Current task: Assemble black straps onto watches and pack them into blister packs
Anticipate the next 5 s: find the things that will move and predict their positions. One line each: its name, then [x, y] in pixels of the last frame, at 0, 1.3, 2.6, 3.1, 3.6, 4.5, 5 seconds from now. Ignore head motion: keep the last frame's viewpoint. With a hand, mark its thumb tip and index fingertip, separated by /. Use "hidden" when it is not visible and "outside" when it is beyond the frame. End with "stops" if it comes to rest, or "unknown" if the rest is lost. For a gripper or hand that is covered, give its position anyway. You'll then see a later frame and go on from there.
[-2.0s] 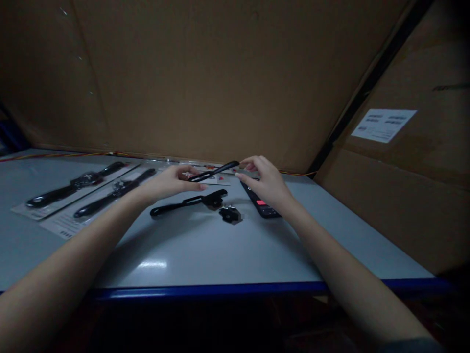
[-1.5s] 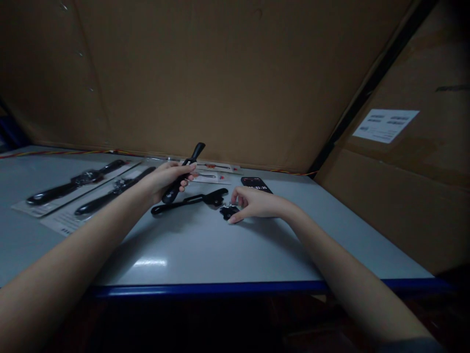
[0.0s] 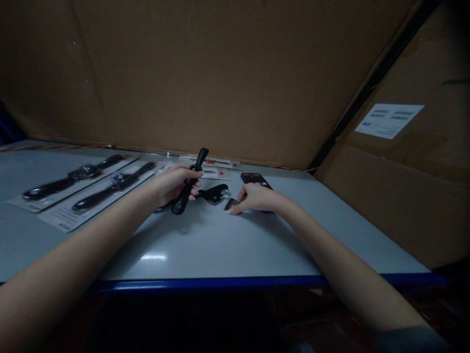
black two-handled spokeshave body: [191, 179] [216, 200] [216, 197] [211, 194] [211, 194] [213, 197] [221, 200]
small black clamp cap: [234, 205] [237, 185] hidden [234, 175] [235, 180] [229, 184] [220, 195]
flat silver blade: [229, 205] [228, 190] [223, 192] [218, 188] [217, 188] [217, 192] hidden
left hand: [206, 177]/[206, 175] [227, 197]/[229, 192] [224, 191]/[228, 189] [220, 191]/[223, 187] [216, 191]/[222, 187] [218, 182]/[226, 186] [220, 187]/[231, 189]
right hand: [228, 214]/[241, 207] [218, 200]/[228, 183] [222, 191]/[231, 198] [230, 182]/[228, 167] [230, 177]/[231, 170] [227, 180]/[229, 178] [220, 186]/[228, 188]

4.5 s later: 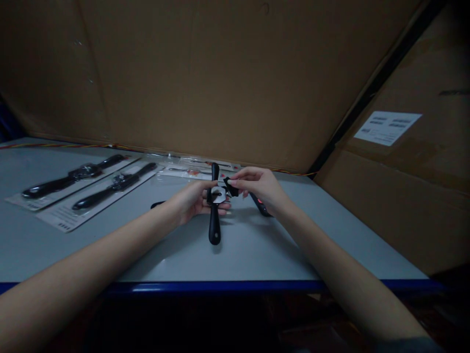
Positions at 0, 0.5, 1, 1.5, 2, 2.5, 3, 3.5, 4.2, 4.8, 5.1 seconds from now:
black two-handled spokeshave body: [214, 199] [223, 203] [222, 202] [210, 192] [200, 184] [208, 193] [211, 199] [213, 201] [215, 204] stops
small black clamp cap: [231, 187] [222, 198] [221, 197] [211, 187] [200, 180] [210, 190] [214, 196] [216, 196] hidden hidden hidden
small silver thumb screw: hidden hidden hidden [228, 200] [226, 200] [232, 183] [225, 183] [221, 186] [216, 193] stops
left hand: [220, 184]/[228, 189] [222, 190]/[232, 192] [219, 191]/[229, 191] [216, 190]/[219, 187] [204, 180]/[206, 176] [212, 186]/[217, 189] [216, 196]/[223, 193] [216, 201]/[224, 194] [218, 203]/[226, 195] stops
right hand: [229, 182]/[231, 181] [222, 188]/[230, 191] [220, 184]/[226, 190] [234, 178]/[236, 182] [225, 200]/[227, 198] [231, 180]/[230, 183] [230, 180]/[230, 180] [225, 187]/[217, 182] [219, 194]/[210, 190] [217, 196]/[218, 195] [219, 194]/[219, 192]

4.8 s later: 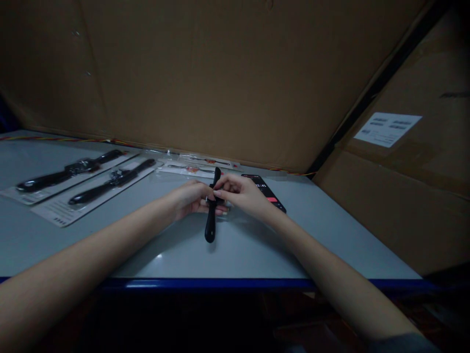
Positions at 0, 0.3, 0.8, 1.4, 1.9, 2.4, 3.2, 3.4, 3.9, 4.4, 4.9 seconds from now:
left hand: [216, 201]/[225, 195] [218, 201]/[227, 195] [221, 200]/[224, 194] [224, 210]/[223, 197] [227, 207]/[227, 199] stops
right hand: [216, 193]/[216, 192] [217, 192]/[217, 190] [220, 191]/[217, 195] [217, 193]/[216, 196] [215, 192]/[219, 191] [215, 189]/[217, 191] [215, 191]/[217, 188] [216, 191]/[217, 188] [218, 192]/[216, 190] [219, 194]/[213, 192] [222, 185]/[226, 194]

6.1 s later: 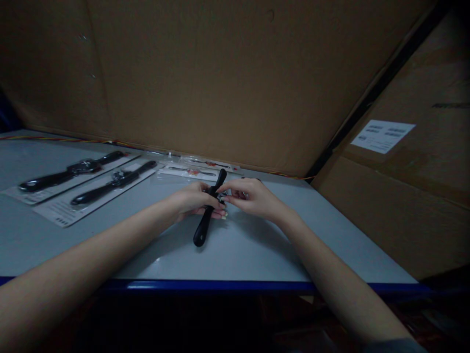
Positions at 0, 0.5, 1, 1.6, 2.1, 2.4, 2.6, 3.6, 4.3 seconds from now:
right hand: [227, 199]/[218, 196] [226, 194]/[218, 200] [230, 195]/[224, 195] [231, 196]/[218, 193] [221, 195]/[228, 204] [224, 192]/[218, 198] [226, 194]/[218, 192] [224, 198]/[226, 195] [230, 191]/[226, 186]

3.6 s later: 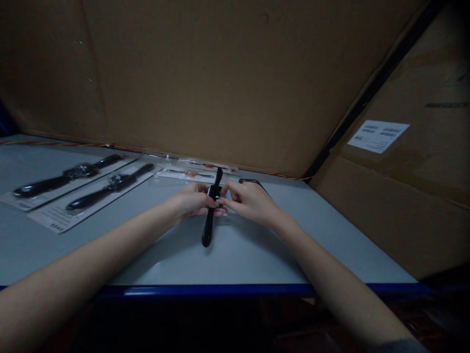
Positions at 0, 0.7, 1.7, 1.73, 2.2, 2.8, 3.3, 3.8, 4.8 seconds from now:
black two-handled spokeshave body: [213, 204] [214, 202] [208, 197] [207, 197] [198, 189] [208, 205] [206, 201] [218, 174] [236, 151]
small black clamp cap: hidden [217, 195] [206, 188] [206, 188] [201, 185] hidden hidden hidden [240, 150]
clear plastic blister shell: [187, 162] [187, 162] [187, 162] [187, 162] [187, 162] [187, 162] [187, 162] [187, 162] [188, 152]
left hand: [220, 207]/[225, 196] [219, 206]/[225, 195] [210, 193]/[226, 188] [211, 191]/[225, 187] [211, 180]/[210, 178] [215, 196]/[222, 195] [219, 191]/[224, 183] [199, 161]/[197, 156] [189, 153]/[194, 154]
right hand: [222, 201]/[224, 197] [228, 193]/[224, 188] [235, 174]/[237, 178] [235, 173]/[237, 178] [231, 179]/[233, 181] [216, 203]/[219, 202] [219, 211]/[217, 183] [232, 181]/[239, 186] [247, 164]/[238, 180]

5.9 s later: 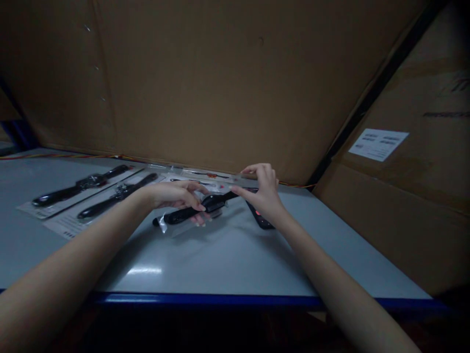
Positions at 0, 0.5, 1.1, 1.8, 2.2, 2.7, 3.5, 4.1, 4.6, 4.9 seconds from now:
black two-handled spokeshave body: [211, 204] [183, 170] [161, 165] [161, 165] [162, 166] [176, 183] [183, 210] [183, 219] stops
clear plastic blister shell: [206, 206] [182, 171] [156, 164] [158, 164] [160, 163] [176, 186] [175, 214] [178, 228] stops
yellow and white backing card: [210, 176] [210, 176] [210, 176] [225, 170] [231, 158] [225, 167] [278, 164] [291, 206] [279, 176] [275, 179]
left hand: [204, 210]/[215, 198] [187, 165]/[191, 165] [160, 160]/[163, 157] [162, 160]/[166, 157] [165, 162]/[167, 157] [181, 176]/[190, 174] [185, 206]/[203, 196] [188, 217]/[209, 212] [187, 219]/[210, 212] [190, 224]/[207, 221]
right hand: [233, 188]/[243, 174] [240, 181]/[242, 181] [226, 182]/[221, 179] [248, 166]/[243, 167] [252, 167]/[251, 167] [247, 178]/[246, 177] [304, 167]/[299, 157] [296, 164]/[291, 175] [273, 155]/[284, 164] [269, 156]/[280, 167]

